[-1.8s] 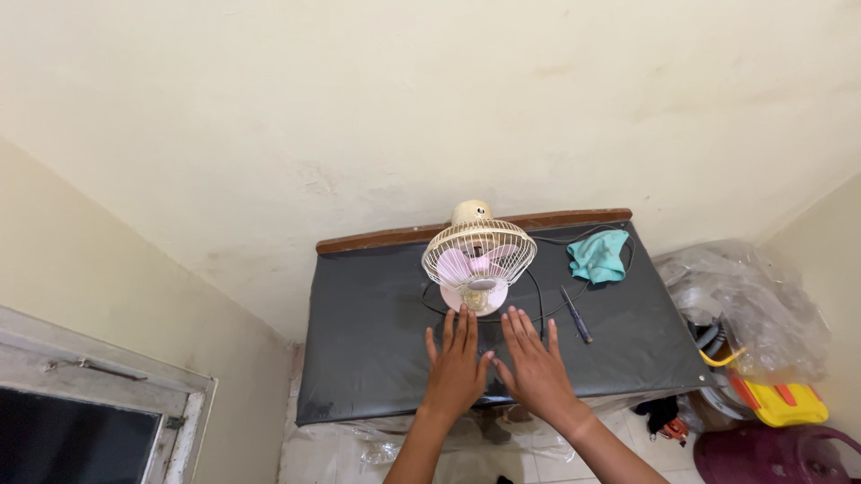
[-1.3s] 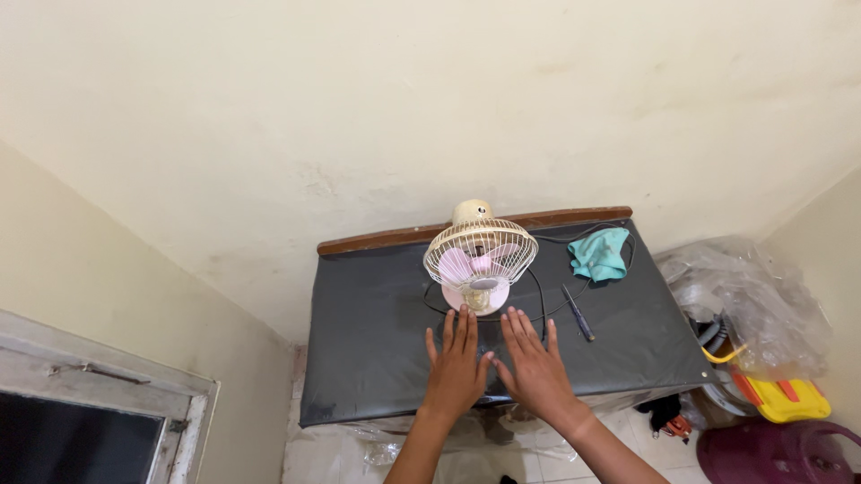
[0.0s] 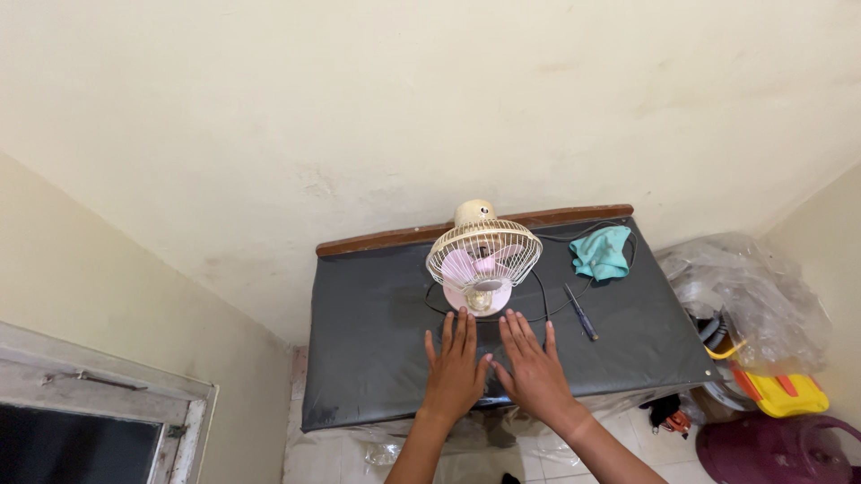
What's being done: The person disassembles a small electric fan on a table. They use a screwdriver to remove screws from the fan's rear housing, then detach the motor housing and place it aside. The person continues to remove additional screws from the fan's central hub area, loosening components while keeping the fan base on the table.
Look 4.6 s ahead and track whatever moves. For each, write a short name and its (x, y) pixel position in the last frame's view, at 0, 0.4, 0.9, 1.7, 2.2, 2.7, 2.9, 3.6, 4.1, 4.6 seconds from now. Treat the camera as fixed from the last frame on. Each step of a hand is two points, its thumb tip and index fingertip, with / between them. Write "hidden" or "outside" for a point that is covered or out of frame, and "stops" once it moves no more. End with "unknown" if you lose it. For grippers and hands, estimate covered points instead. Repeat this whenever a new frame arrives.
small cream plastic fan part: (479, 298) (479, 298) hidden hidden hidden hidden (479, 310) (505, 325) (550, 322) (600, 322)
left hand: (488, 357)/(469, 317) (486, 352)/(469, 315) (480, 344)/(467, 311) (475, 331)/(465, 306) (472, 331)/(465, 305) (474, 334)/(468, 307) (473, 337)/(470, 307) (498, 346)/(500, 316) (526, 346)/(528, 315) (552, 344)/(553, 314)
right hand: (496, 362)/(506, 319) (497, 359)/(504, 317) (498, 340)/(497, 309) (490, 308)/(491, 306) (486, 307)/(485, 304) (484, 305)/(484, 302) (481, 311)/(483, 305) (506, 330)/(513, 323) (552, 326)/(556, 319) (603, 321)/(605, 317)

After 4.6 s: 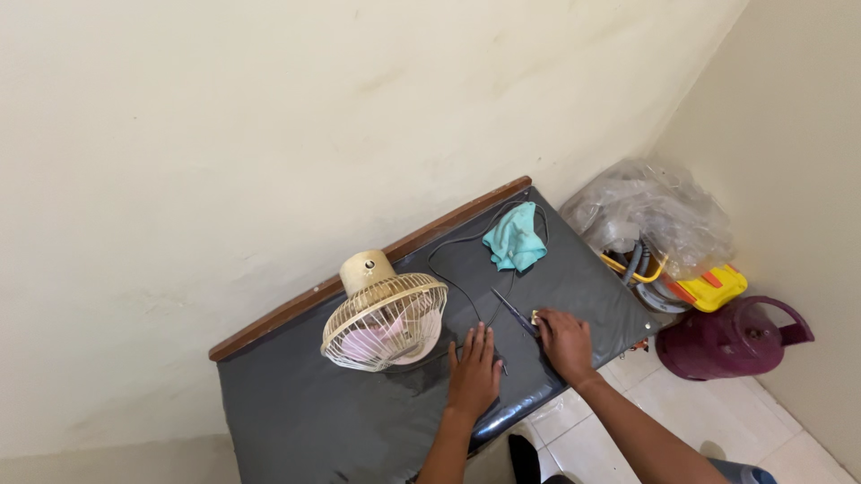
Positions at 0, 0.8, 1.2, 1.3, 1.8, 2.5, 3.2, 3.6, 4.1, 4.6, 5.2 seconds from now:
small cream and pink table fan: (383, 313) (383, 313) (383, 313) (383, 313) (381, 318) (379, 320) (375, 329) (376, 333) (377, 336) (372, 339) (370, 341)
left hand: (499, 363)/(489, 331) (499, 354)/(486, 323) (472, 355)/(449, 333) (457, 358)/(428, 345) (426, 368)/(367, 376) (403, 372)/(349, 374) (324, 376)/(312, 341) (305, 362)/(314, 329) (305, 368)/(300, 337) (382, 376)/(309, 352) (362, 387)/(298, 352)
right hand: (537, 321)/(537, 315) (531, 316)/(532, 297) (485, 321)/(488, 282) (474, 326)/(477, 276) (437, 332)/(428, 265) (429, 338)/(426, 285) (414, 392)/(418, 341) (407, 425)/(409, 365) (413, 416)/(409, 374) (404, 436)/(401, 379) (398, 451)/(385, 398)

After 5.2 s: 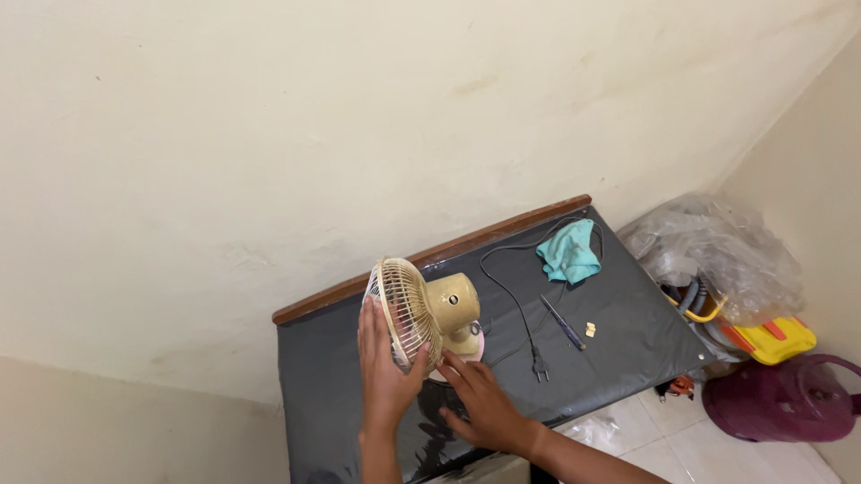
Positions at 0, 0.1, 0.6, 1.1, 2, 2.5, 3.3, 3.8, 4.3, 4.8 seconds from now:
blue-handled screwdriver: (564, 324) (564, 324) (564, 324) (564, 324) (569, 309) (570, 289) (524, 277) (516, 278) stops
left hand: (425, 344)/(374, 301) (427, 341)/(373, 303) (515, 355)/(488, 312) (546, 362)/(532, 322) (560, 351)/(546, 310) (562, 329)/(547, 287) (472, 319)/(450, 282) (452, 326)/(423, 292) (451, 323)/(428, 294) (450, 324)/(431, 304)
right hand: (444, 412)/(441, 361) (447, 406)/(443, 359) (492, 379)/(493, 330) (546, 356)/(549, 320) (569, 317)/(575, 313) (565, 298)/(565, 286) (525, 283)/(518, 272) (516, 284)/(508, 273) stops

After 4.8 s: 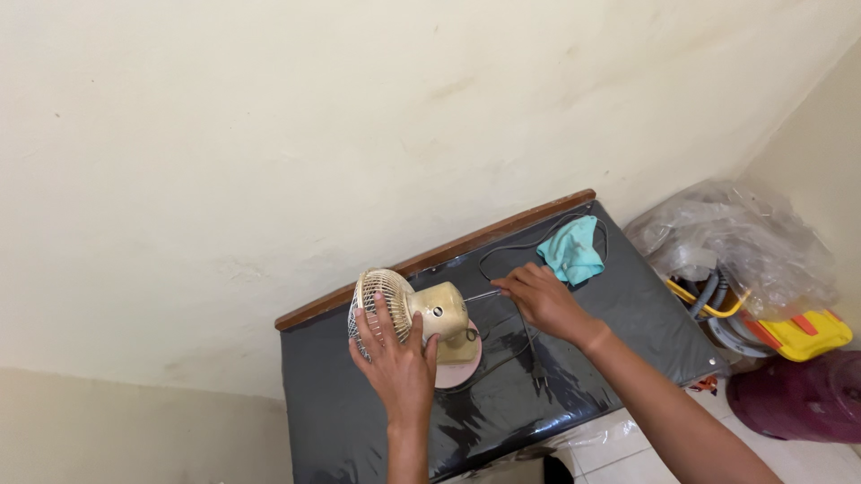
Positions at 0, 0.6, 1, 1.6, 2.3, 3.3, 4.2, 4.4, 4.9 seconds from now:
left hand: (438, 338)/(418, 318) (439, 337)/(411, 303) (437, 338)/(408, 306) stops

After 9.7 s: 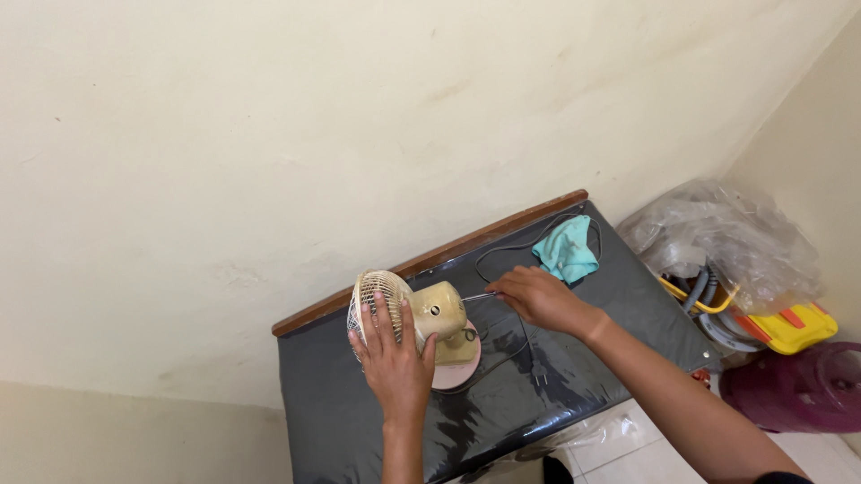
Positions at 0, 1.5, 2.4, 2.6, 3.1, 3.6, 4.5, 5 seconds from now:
blue-handled screwdriver: (498, 293) (497, 299) (495, 300) (494, 301) (496, 298) (531, 303) (543, 328) hidden
left hand: (436, 336)/(404, 305) (434, 337)/(404, 305) (434, 338)/(405, 307) (433, 337)/(404, 307) (434, 336)/(404, 305) (480, 340)/(457, 309) (541, 371)/(528, 325) (469, 349)/(439, 304)
right hand: (501, 301)/(490, 289) (499, 304)/(486, 292) (502, 307)/(485, 293) (504, 306)/(486, 295) (508, 304)/(489, 295) (534, 311)/(530, 297) (543, 337)/(545, 323) (464, 342)/(446, 272)

